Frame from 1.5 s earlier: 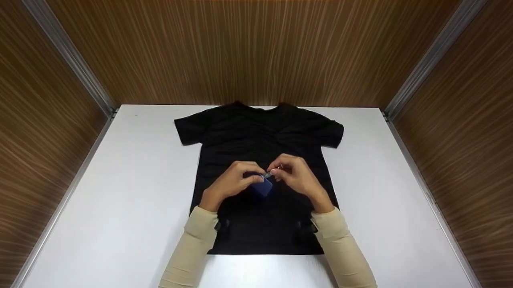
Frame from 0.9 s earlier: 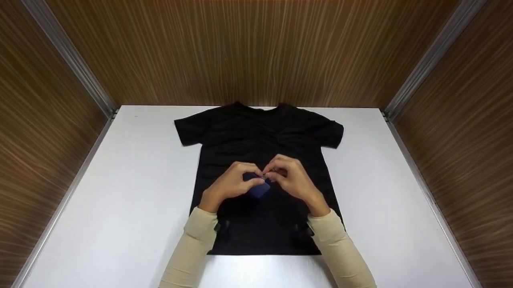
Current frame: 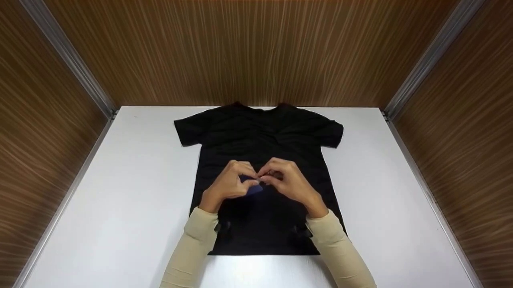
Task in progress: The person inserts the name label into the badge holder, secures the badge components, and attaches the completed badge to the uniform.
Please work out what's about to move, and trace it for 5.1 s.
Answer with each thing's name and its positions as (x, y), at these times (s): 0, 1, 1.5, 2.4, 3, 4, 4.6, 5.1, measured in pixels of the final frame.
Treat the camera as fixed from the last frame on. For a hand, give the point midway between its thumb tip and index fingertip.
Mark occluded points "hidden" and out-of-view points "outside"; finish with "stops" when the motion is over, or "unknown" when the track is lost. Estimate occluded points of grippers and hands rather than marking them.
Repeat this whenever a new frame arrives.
blue ID badge holder with metal clip: (252, 186) (255, 193) (258, 190) (259, 189) (268, 193) (263, 196) (268, 196) (270, 198)
left hand: (264, 181) (269, 177) (273, 175) (271, 172) (277, 175) (273, 165) stops
right hand: (264, 177) (267, 174) (272, 168) (275, 165) stops

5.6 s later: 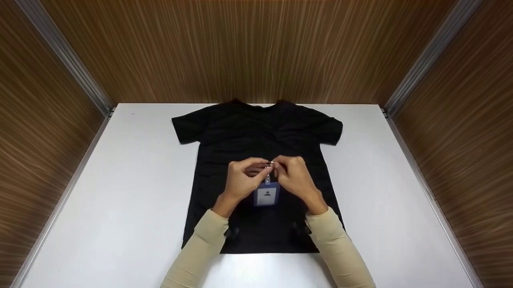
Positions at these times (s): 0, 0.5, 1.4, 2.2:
blue ID badge holder with metal clip: (267, 194) (273, 197) (269, 194) (264, 166)
left hand: (273, 164) (274, 167) (272, 158) (268, 131)
right hand: (279, 165) (278, 166) (276, 163) (286, 128)

